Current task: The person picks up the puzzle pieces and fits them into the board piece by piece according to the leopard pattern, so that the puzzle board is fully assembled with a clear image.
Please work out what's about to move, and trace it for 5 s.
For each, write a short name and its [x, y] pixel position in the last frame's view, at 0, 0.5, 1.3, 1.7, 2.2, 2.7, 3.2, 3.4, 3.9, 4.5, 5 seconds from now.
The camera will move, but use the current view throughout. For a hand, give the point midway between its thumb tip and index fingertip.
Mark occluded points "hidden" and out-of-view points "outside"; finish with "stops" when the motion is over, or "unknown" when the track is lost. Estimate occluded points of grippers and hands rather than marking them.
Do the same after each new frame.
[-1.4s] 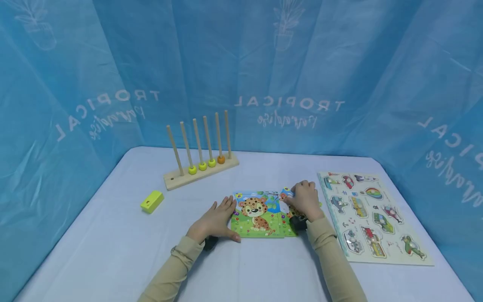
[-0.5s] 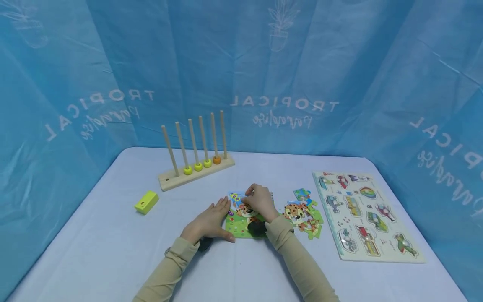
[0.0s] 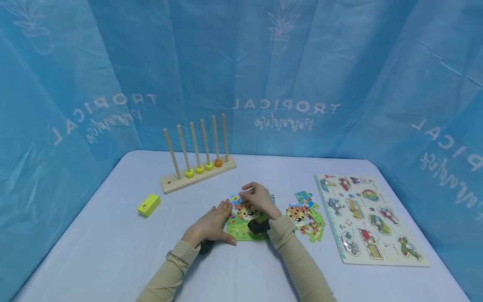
blue corner puzzle piece with branch: [304, 199] [302, 196] [290, 196] [268, 200] stops
leopard forehead puzzle piece: [297, 210] [297, 210] [297, 210] [297, 210] [297, 210] [297, 210] [296, 210] [296, 209] [288, 199] [249, 206] [250, 204]
right hand: [238, 190] [299, 189] [288, 191] [264, 199] [263, 197] [287, 192] [291, 209] [292, 208] [283, 193] [246, 201] [247, 199]

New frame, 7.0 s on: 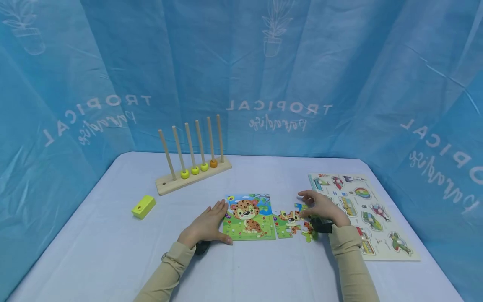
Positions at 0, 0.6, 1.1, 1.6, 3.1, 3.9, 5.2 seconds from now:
blue and green edge puzzle piece: [300, 209] [305, 208] [288, 208] [266, 213] stops
leopard face puzzle piece: [294, 217] [294, 217] [294, 217] hidden [294, 217] [247, 215] [247, 216]
right hand: [293, 204] [293, 207] [281, 201] [254, 210] [285, 215] [245, 205] [270, 201]

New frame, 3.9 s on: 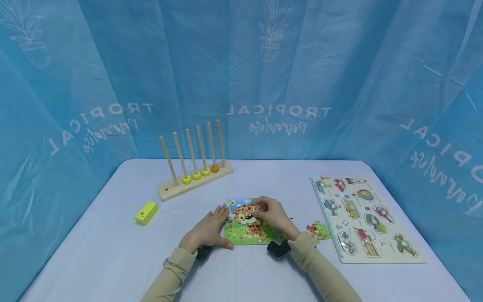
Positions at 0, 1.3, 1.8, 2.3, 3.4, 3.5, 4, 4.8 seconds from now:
green edge puzzle piece with leopard cheek: [285, 220] [285, 220] [287, 219] [288, 217] [264, 212] [256, 213] [236, 218] [234, 219]
right hand: [247, 209] [271, 204] [277, 217] [278, 218] [263, 205] [256, 206] [236, 214] [241, 208]

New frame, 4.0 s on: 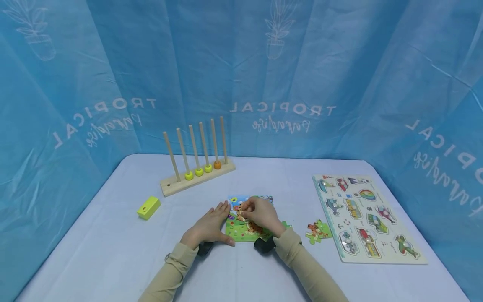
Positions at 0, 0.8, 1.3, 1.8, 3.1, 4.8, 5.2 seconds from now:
green corner puzzle piece with leopard tail: [324, 230] [324, 230] [324, 230] [312, 222] [269, 231] stops
leopard paws puzzle piece: [313, 232] [313, 232] [313, 232] [313, 232] hidden [293, 217] [257, 224]
right hand: [238, 211] [243, 205] [307, 210] [303, 220] [262, 216] [293, 212] [257, 216]

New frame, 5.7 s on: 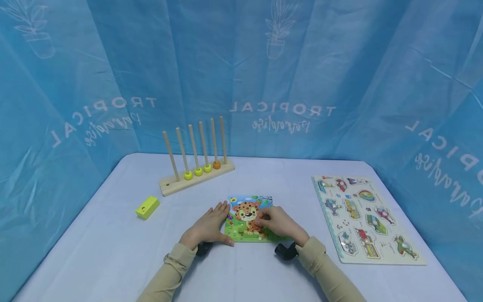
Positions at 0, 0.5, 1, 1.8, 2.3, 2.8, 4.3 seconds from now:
right hand: [250, 223] [251, 226] [256, 222] [277, 228] [282, 231] [282, 222] unknown

